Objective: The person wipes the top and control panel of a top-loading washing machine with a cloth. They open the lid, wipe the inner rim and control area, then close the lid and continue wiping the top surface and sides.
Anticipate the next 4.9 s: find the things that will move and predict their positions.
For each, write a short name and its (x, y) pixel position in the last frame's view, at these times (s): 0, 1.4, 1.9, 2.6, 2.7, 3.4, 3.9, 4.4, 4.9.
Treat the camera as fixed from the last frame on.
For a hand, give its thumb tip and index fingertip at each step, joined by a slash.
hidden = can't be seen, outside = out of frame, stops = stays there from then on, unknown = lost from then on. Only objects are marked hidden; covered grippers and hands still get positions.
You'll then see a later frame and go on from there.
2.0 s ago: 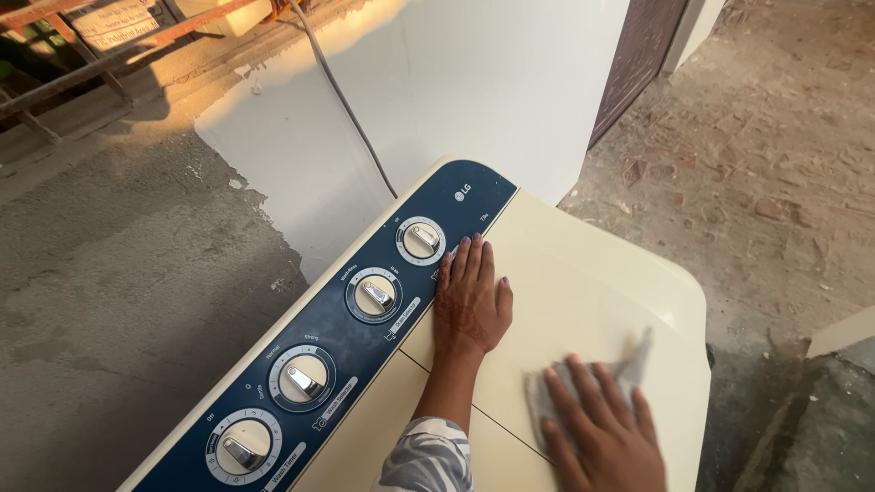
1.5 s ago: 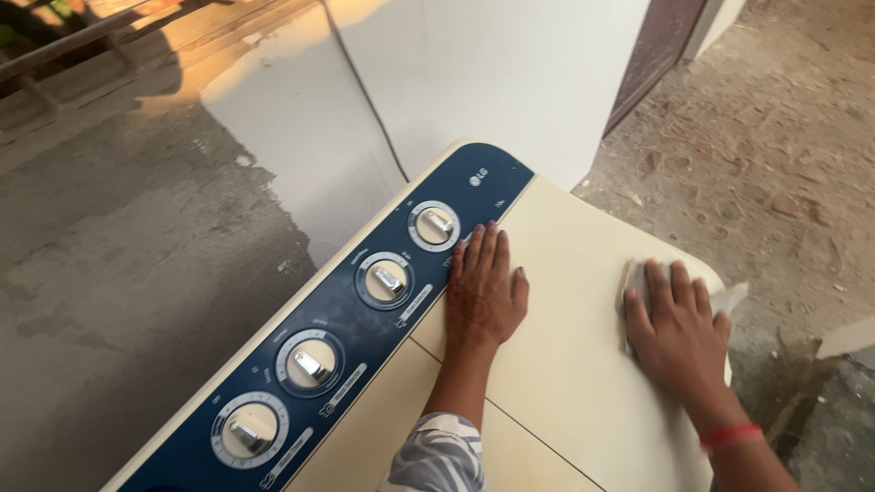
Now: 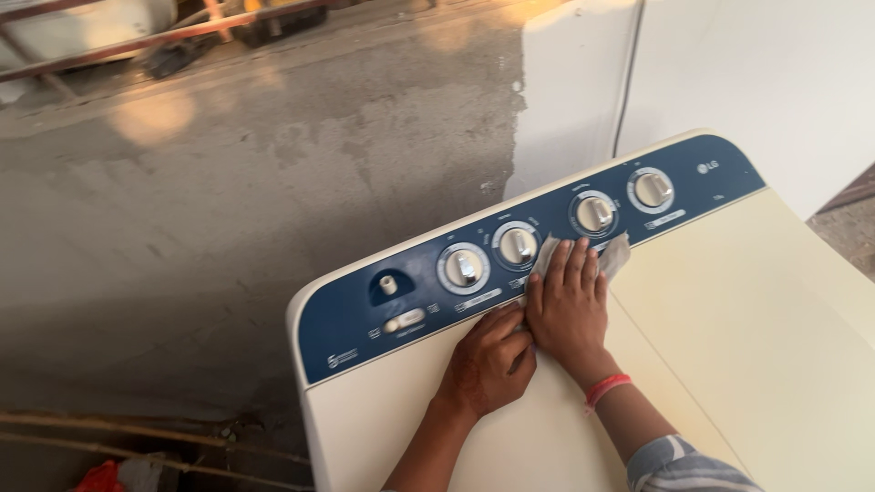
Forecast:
small grey-white cloth: (585, 254) (504, 264) (467, 251) (501, 286) (507, 303) (501, 275) (471, 257) (464, 251) (510, 281)
left hand: (527, 345)/(527, 343) (479, 315)/(438, 263) (466, 294)/(438, 259) (462, 299)/(439, 266) (459, 300)/(438, 265) (467, 292)/(442, 267) stops
right hand: (535, 277)/(568, 243) (512, 254)/(507, 238) (477, 257)/(461, 249) (501, 289)/(478, 275) (505, 297)/(487, 293) (480, 270)/(474, 267) (472, 259)/(471, 258) (460, 250)/(458, 246) (469, 258)/(469, 255)

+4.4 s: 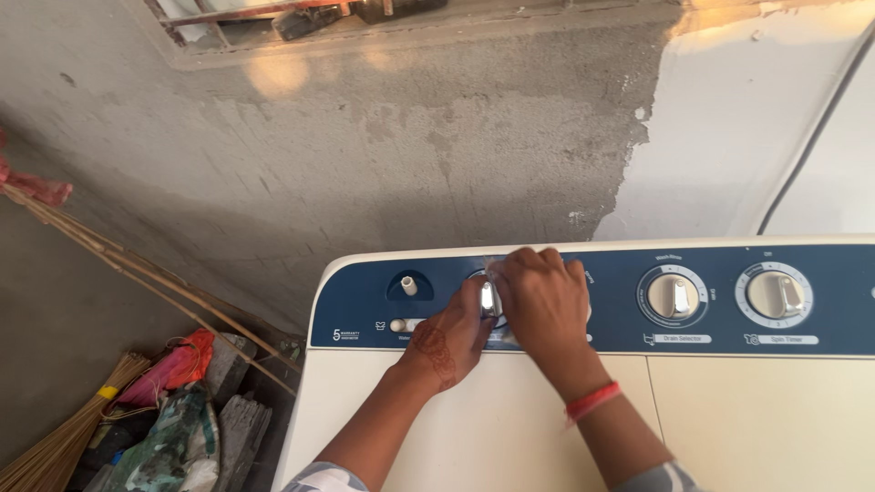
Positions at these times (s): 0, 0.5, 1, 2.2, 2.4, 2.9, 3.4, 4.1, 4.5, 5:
small grey-white cloth: (503, 279) (541, 331) (535, 330) (521, 323) (519, 333) (532, 326) (541, 330) (530, 340) (529, 346) (529, 353)
right hand: (498, 276)/(499, 270) (505, 288)/(509, 284) (496, 290)/(507, 285) (505, 293)/(503, 282) (507, 313)/(498, 296) (498, 277)/(506, 271) (501, 290)/(506, 275) (507, 304)/(502, 288) stops

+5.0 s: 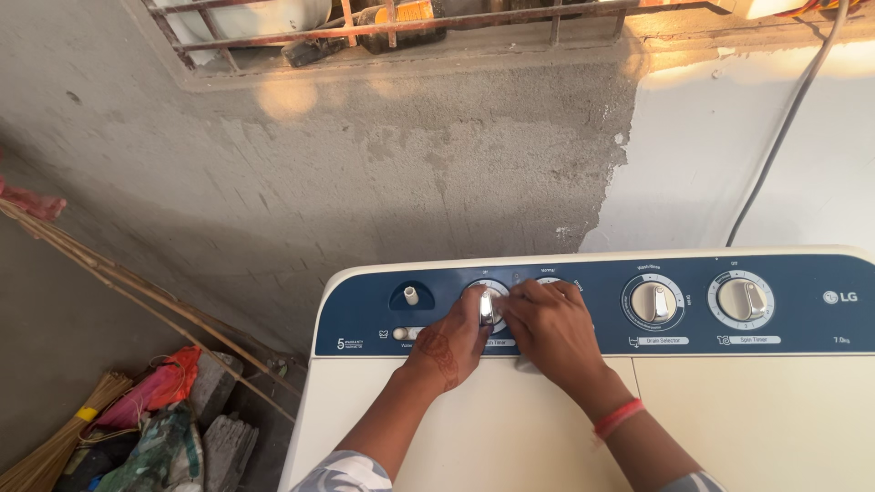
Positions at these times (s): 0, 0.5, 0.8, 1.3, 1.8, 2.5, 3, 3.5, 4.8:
small grey-white cloth: (528, 355) (523, 356) (519, 354) (508, 357) (524, 361) (523, 368) (524, 367) (549, 325) (575, 348)
left hand: (486, 327)/(479, 289) (488, 327)/(480, 290) (486, 326)/(481, 292) (487, 328)/(479, 288) (503, 318)/(480, 289) (500, 302)/(473, 302) (503, 323)/(471, 292) (478, 344)/(479, 289) (356, 356)/(329, 322)
right hand: (504, 312)/(498, 300) (508, 318)/(503, 309) (502, 301)/(499, 293) (508, 317)/(499, 298) (516, 361)/(519, 357) (512, 365)/(522, 363) (512, 360)/(518, 357) (512, 303)/(502, 288) (518, 369)/(566, 332)

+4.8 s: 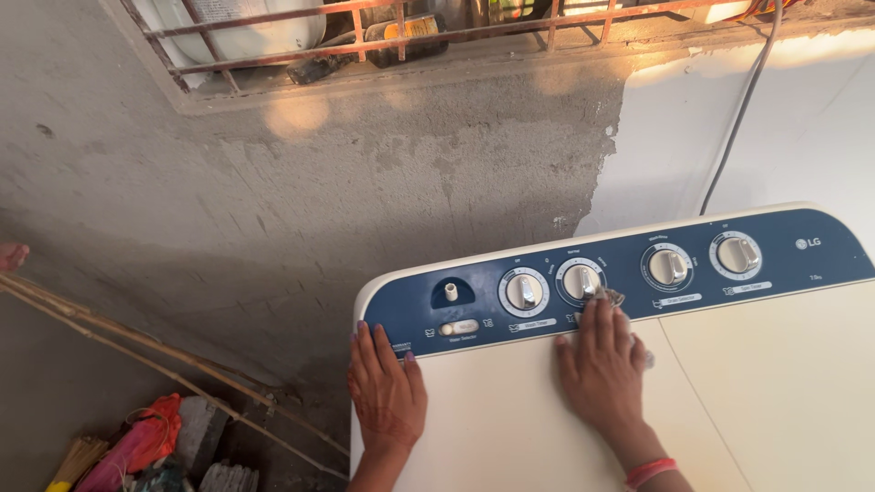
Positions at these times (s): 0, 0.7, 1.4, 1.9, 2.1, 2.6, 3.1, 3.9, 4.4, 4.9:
small grey-white cloth: (610, 312) (508, 314) (502, 319) (484, 395) (454, 355) (427, 316) (468, 408) (380, 353) (402, 326) (406, 321)
left hand: (408, 355)/(373, 328) (411, 353)/(376, 324) (414, 350)/(382, 322) (370, 350)/(365, 321) (375, 350)/(364, 324) (368, 353)/(362, 324) (362, 356)/(362, 327) (395, 361)/(364, 343) (387, 306)/(372, 284) (376, 271)/(385, 264)
right hand: (563, 340)/(596, 300) (447, 326)/(485, 281) (447, 337)/(475, 284) (422, 432)/(412, 380) (396, 386)/(379, 341) (377, 336)/(371, 290) (409, 447)/(395, 400) (410, 324)/(374, 340) (365, 277)/(380, 282) (361, 286)/(353, 273)

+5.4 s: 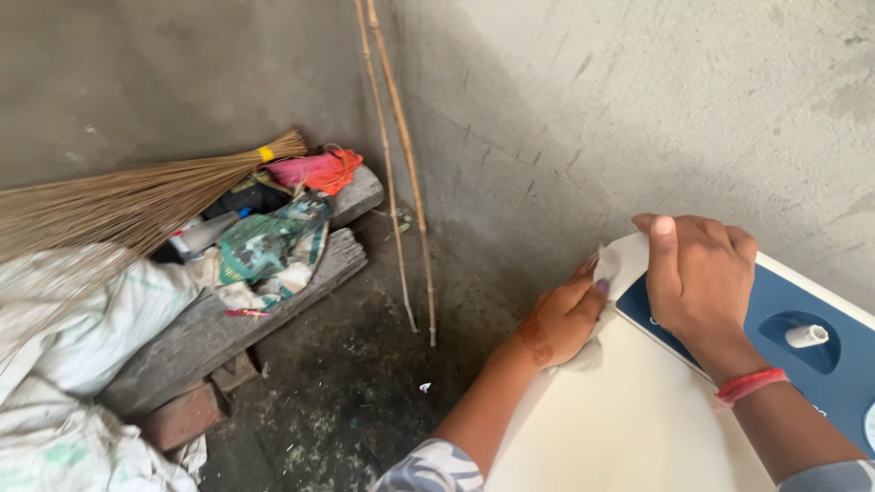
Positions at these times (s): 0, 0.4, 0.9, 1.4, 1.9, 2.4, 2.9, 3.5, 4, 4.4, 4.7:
small grey-white cloth: (596, 312) (533, 370) (523, 381) (598, 299) (538, 328) (526, 339) (615, 258) (721, 281) (733, 284) (846, 352) (864, 371)
left hand: (602, 284)/(605, 256) (537, 348)/(543, 336) (523, 353)/(535, 371) (602, 270)/(609, 270) (551, 307)/(554, 314) (527, 330)/(521, 358) (617, 254)/(613, 236) (767, 240)/(692, 195) (767, 242)/(697, 202) (747, 257)/(685, 203) (762, 260)/(695, 203)
right hand: (664, 223)/(637, 226) (641, 220)/(634, 239) (646, 229)/(643, 249) (657, 223)/(632, 233) (646, 229)/(637, 247) (642, 226)/(642, 244) (641, 275)/(614, 248) (700, 218)/(681, 188) (723, 228)/(697, 254) (857, 291)/(819, 325) outside/(866, 343)

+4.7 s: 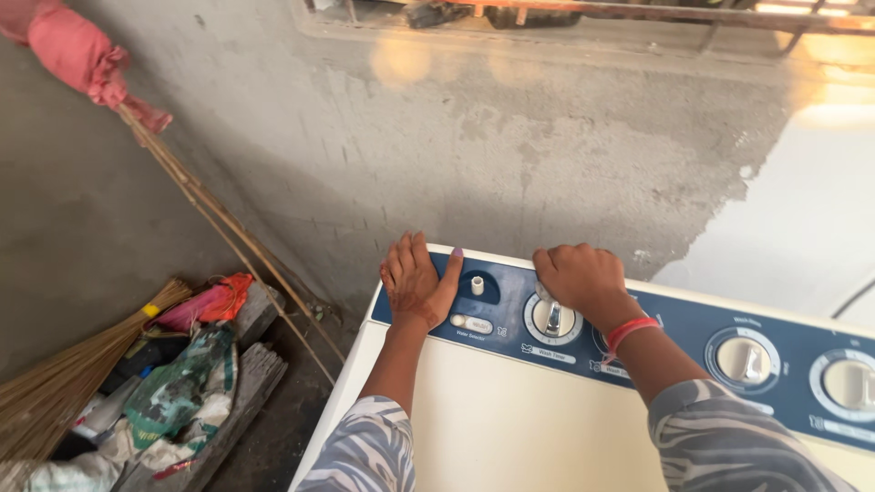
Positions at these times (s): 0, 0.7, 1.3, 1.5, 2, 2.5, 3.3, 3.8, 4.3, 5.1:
small grey-white cloth: (550, 298) (710, 329) (861, 356) outside outside outside outside outside outside outside
left hand: (459, 254)/(417, 231) (636, 284)/(600, 310) (798, 327)/(726, 318) (868, 350)/(778, 324) outside outside outside outside outside outside
right hand: (542, 254)/(551, 278) (702, 290)/(716, 325) (859, 321)/(853, 347) outside outside outside outside outside outside outside

